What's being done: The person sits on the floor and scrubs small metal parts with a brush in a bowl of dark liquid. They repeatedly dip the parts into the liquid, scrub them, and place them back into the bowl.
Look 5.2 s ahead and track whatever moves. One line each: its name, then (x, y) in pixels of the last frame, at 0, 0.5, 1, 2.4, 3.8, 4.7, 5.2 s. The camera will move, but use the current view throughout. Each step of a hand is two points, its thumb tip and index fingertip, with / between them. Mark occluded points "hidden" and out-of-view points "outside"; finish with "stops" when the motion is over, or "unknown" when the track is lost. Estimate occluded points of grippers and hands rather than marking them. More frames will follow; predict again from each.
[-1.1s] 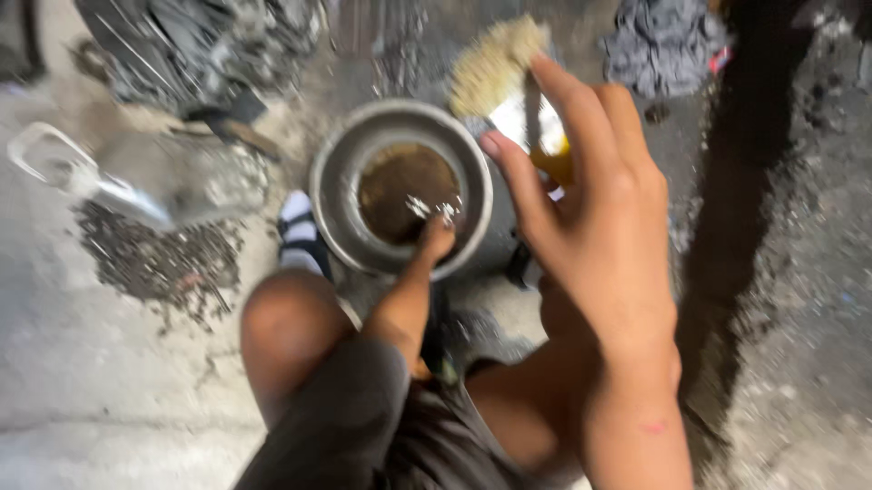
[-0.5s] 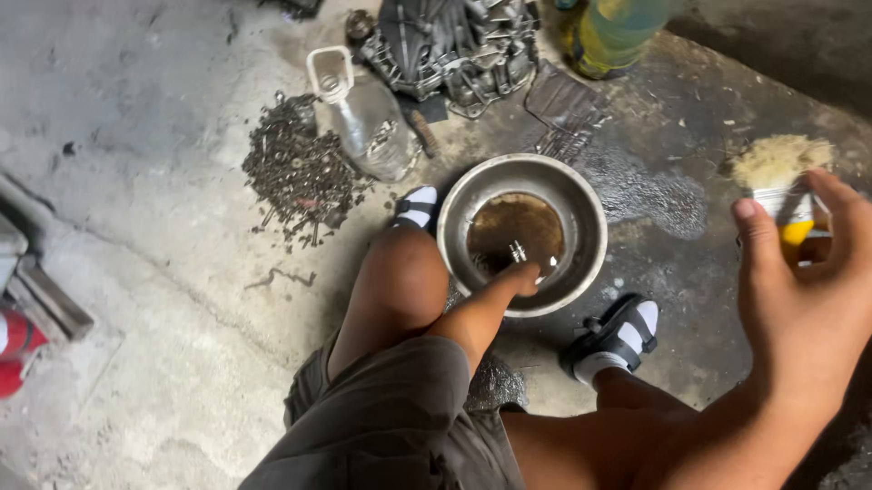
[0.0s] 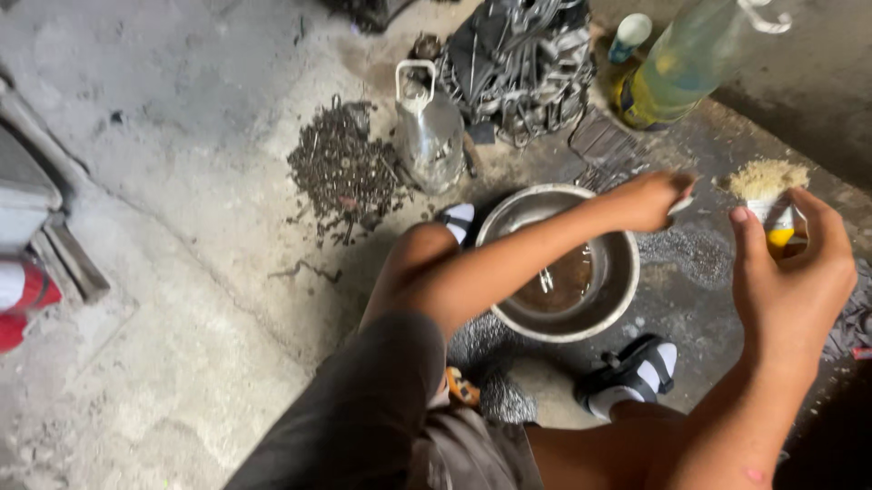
yellow-handled paintbrush: (773, 210) (756, 223) (735, 228) (755, 226) (765, 230) (792, 220) (735, 223)
small cylindrical metal part: (680, 206) (708, 215) (676, 226) (730, 181) (723, 170) (721, 173) (703, 180)
left hand: (683, 214)/(699, 183) (725, 185)/(736, 198) (699, 167)/(706, 199) (710, 176)/(723, 190) (707, 165)/(708, 187) (711, 160)/(711, 171) (696, 163)/(693, 176)
right hand: (738, 213)/(793, 197) (728, 233)/(787, 216) (711, 238)/(784, 212) (730, 243)/(790, 222) (731, 231)/(800, 213) (732, 226)/(817, 209) (710, 232)/(784, 208)

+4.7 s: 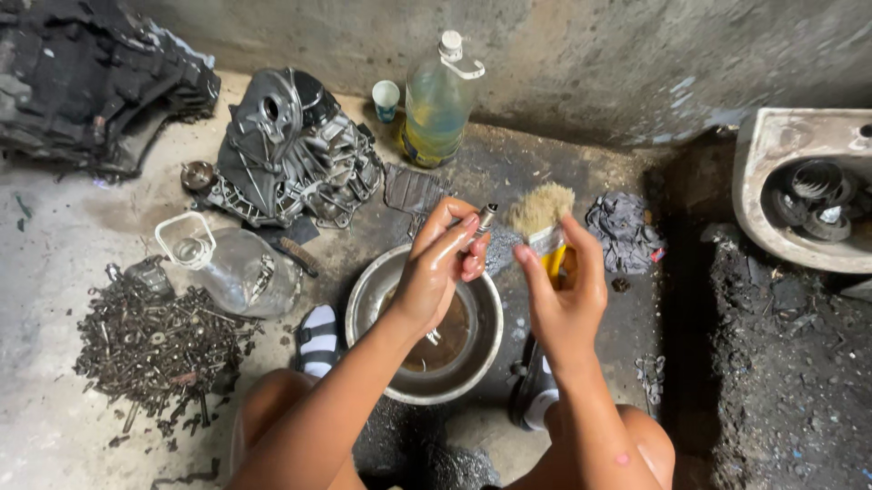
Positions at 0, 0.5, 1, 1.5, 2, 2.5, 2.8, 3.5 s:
yellow-handled paintbrush: (546, 235) (514, 253) (514, 255) (523, 255) (511, 239) (512, 248) (503, 260) (500, 264)
small cylindrical metal part: (482, 225) (475, 231) (478, 235) (472, 237) (463, 229) (473, 224) (452, 245) (445, 244)
left hand: (470, 219)/(475, 225) (463, 220)/(467, 231) (461, 222)/(482, 220) (455, 218)/(471, 238) (453, 220)/(467, 238) (460, 221)/(475, 218) (442, 227)/(457, 232) (442, 223)/(462, 230)
right hand: (514, 256)/(555, 222) (503, 266)/(537, 229) (494, 277)/(527, 239) (498, 271)/(533, 235) (488, 262)/(520, 225) (495, 260)/(528, 227) (487, 277)/(519, 240) (478, 283)/(509, 247)

